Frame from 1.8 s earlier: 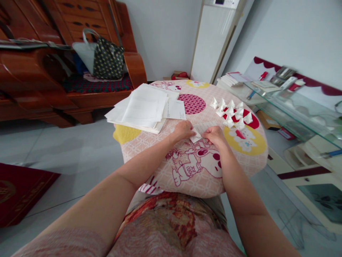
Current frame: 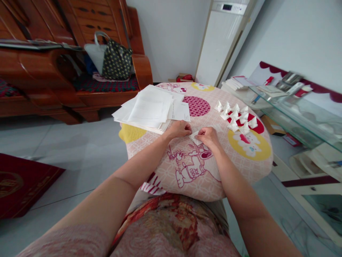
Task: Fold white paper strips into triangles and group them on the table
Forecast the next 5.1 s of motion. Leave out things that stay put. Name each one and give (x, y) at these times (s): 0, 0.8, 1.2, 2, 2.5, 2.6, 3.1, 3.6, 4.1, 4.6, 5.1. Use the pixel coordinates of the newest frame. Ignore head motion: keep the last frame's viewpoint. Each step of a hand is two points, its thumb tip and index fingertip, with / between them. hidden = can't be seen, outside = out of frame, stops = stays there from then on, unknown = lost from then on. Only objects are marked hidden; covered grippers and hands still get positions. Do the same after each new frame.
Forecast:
small folded white paper: (196, 137) (196, 137) (196, 137) (197, 139) (198, 138) (199, 138) (200, 138) (201, 134) (204, 131) (205, 128) (198, 134)
left hand: (189, 133)/(190, 134) (190, 134)/(188, 134) (189, 136)/(189, 135) (192, 135)/(196, 135) (195, 137)/(196, 136) (196, 137)/(196, 136) (195, 137)/(197, 131) (199, 133)/(199, 131) (203, 132)/(199, 134) (197, 132)/(197, 131) (194, 136)/(197, 135)
right hand: (195, 137)/(197, 137) (196, 137)/(197, 137) (195, 136)/(197, 136) (197, 136)/(197, 136) (200, 138)/(200, 138) (201, 139)/(202, 138) (209, 139)/(209, 139) (207, 126)/(208, 133) (205, 131)/(204, 134) (206, 131)/(207, 135) (201, 137)/(198, 137)

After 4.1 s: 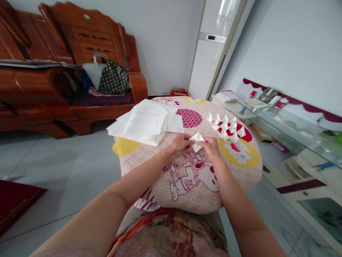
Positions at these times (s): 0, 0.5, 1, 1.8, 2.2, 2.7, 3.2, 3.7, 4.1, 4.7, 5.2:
small folded white paper: (197, 141) (198, 139) (191, 145) (193, 149) stops
left hand: (196, 142)/(193, 144) (190, 143)/(191, 142) (188, 146)/(191, 145) (186, 149)/(187, 151) (187, 147)/(186, 151) (188, 147)/(185, 149) (187, 147)/(184, 149) (187, 148)/(185, 149) (188, 147)/(193, 150) (189, 147)/(194, 150) (188, 149)/(194, 144)
right hand: (197, 142)/(197, 144) (199, 141)/(200, 145) (195, 147)/(192, 148) (196, 153)/(200, 156) (198, 152)/(201, 156) (198, 152)/(201, 155) (198, 152)/(200, 155) (199, 152)/(200, 155) (196, 151)/(200, 154) (201, 154)/(201, 153) (196, 150)/(195, 147)

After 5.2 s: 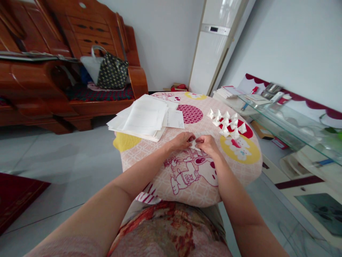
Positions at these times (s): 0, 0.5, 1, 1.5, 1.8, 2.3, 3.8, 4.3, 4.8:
small folded white paper: (194, 145) (195, 145) (196, 143) (196, 144) (197, 144) (199, 136) (195, 137) stops
left hand: (189, 144)/(194, 140) (190, 145)/(192, 142) (192, 143)/(195, 139) (192, 147)/(195, 141) (189, 144)/(192, 138) (195, 137)/(193, 137) stops
right hand: (196, 146)/(195, 143) (195, 146)/(195, 144) (195, 144)/(198, 146) (194, 144)/(196, 147) (194, 145)/(198, 147) (198, 136)/(201, 138) (201, 131)/(193, 141) (197, 138)/(191, 141) (199, 140)/(197, 144)

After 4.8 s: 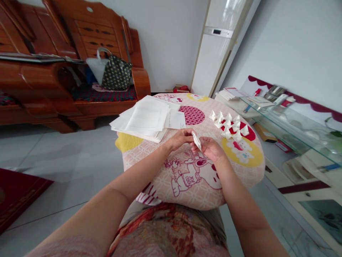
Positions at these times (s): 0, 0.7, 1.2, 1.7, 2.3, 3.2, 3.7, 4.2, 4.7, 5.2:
left hand: (198, 140)/(195, 140) (197, 135)/(194, 140) (197, 136)/(193, 140) (197, 140)/(194, 140) (196, 140)/(193, 139) (198, 141)/(194, 140) (198, 141)/(194, 139) (199, 140)/(193, 143) (201, 149)/(190, 148) (198, 139)/(190, 145)

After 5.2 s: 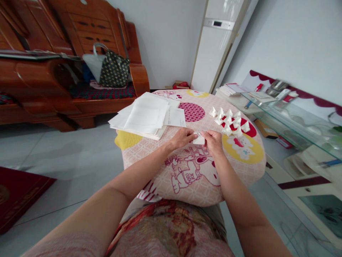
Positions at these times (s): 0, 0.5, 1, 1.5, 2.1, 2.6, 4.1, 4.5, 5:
left hand: (198, 136)/(190, 142) (202, 138)/(192, 144) (196, 136)/(190, 140) (199, 141)/(189, 144) (195, 136)/(191, 141) (193, 137)/(190, 140) (193, 141)/(193, 141) (193, 136)/(192, 139) (191, 137)/(190, 139)
right hand: (201, 132)/(205, 140) (201, 132)/(204, 140) (196, 137)/(199, 143) (198, 134)/(202, 142) (199, 134)/(201, 140) (199, 139)/(199, 138) (199, 143)/(197, 141) (200, 138)/(199, 141) (198, 137)/(201, 140)

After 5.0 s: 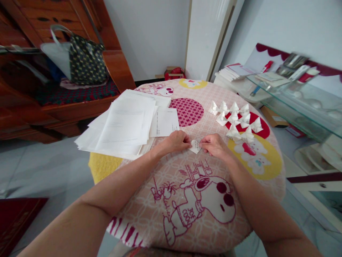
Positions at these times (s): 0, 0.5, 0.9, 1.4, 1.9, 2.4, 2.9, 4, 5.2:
small folded white paper: (195, 146) (194, 146) (194, 146) (195, 147) (197, 141) (198, 143) (199, 144) (199, 144) (201, 142)
left hand: (189, 145)/(187, 148) (186, 145)/(185, 147) (186, 145)/(185, 146) (191, 144)/(188, 147) (194, 140)/(190, 141) (194, 143)/(191, 143) (195, 143)/(192, 142) (195, 143)/(193, 143) (196, 143)/(196, 146)
right hand: (198, 145)/(201, 149) (199, 144)/(201, 148) (199, 144)/(201, 147) (199, 144)/(201, 147) (202, 139)/(202, 142) (201, 140)/(201, 143) (200, 142)/(200, 145) (197, 141)/(198, 146) (200, 138)/(202, 145)

